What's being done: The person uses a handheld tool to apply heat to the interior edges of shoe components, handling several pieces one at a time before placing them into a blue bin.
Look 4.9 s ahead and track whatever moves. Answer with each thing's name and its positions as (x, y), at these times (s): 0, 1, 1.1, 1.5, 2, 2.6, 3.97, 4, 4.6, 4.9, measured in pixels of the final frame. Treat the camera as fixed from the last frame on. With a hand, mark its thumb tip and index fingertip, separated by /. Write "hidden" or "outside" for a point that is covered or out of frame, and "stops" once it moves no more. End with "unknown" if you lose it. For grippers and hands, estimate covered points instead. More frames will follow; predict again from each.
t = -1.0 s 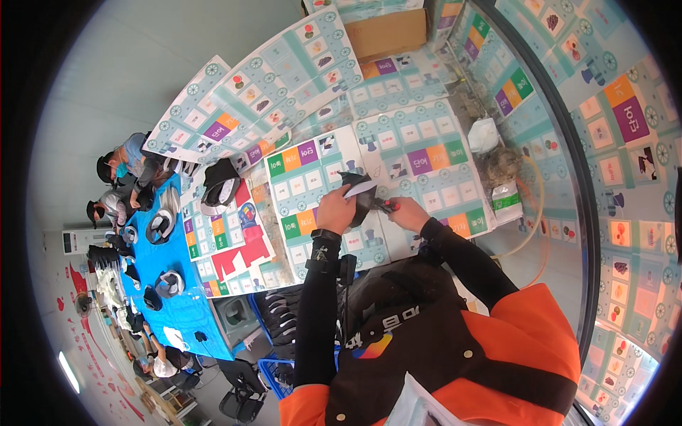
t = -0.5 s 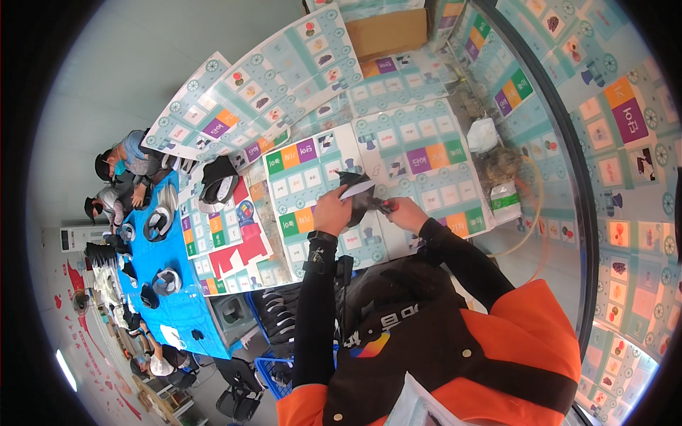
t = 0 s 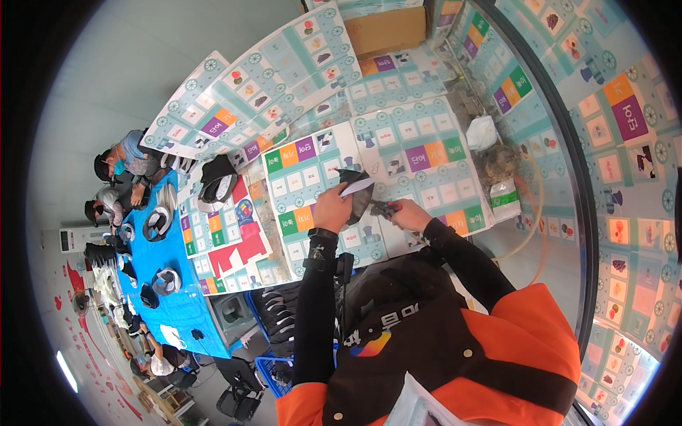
black and red handheld heat tool: (385, 210) (393, 200) (390, 206) (410, 192) (434, 187) (433, 184) (433, 184) (433, 184) (430, 174) (394, 195)
black and grey shoe upper: (356, 194) (358, 192) (358, 191) (308, 218) (162, 256) stops
black and grey shoe upper: (217, 180) (217, 180) (217, 180) (217, 180) (217, 180) (239, 190) (337, 213) (334, 214) (347, 188) (347, 190)
left hand: (349, 193)/(345, 184) (351, 189)/(348, 180) (351, 191)/(348, 182) (274, 235)/(270, 240) (222, 201)/(206, 193) (220, 194)/(218, 194) (313, 258)/(295, 232) (312, 261)/(294, 235) (341, 194)/(336, 182) (342, 201)/(340, 187)
right hand: (393, 218)/(394, 218) (397, 206)/(399, 205) (394, 212)/(394, 210) (410, 203)/(412, 196) (453, 200)/(450, 189) (371, 212)/(368, 203) (365, 179)/(351, 165) (368, 173)/(359, 159) (436, 189)/(438, 176) (396, 209)/(392, 204)

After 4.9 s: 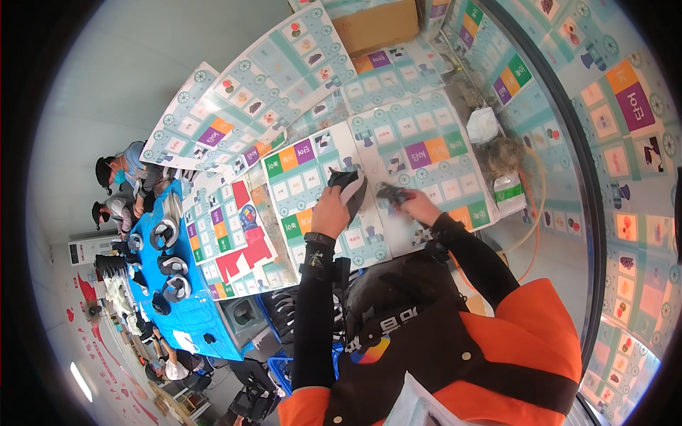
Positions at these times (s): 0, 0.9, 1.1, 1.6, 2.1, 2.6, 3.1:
black and red handheld heat tool: (394, 195) (377, 202) (375, 203) (371, 213) (379, 204) (380, 203) (375, 217)
right hand: (398, 209)/(394, 203) (382, 208)/(383, 206) (379, 210)/(381, 208) (382, 217)/(381, 217) (387, 208)/(387, 208) (390, 210)/(390, 208) (384, 221)/(383, 218)

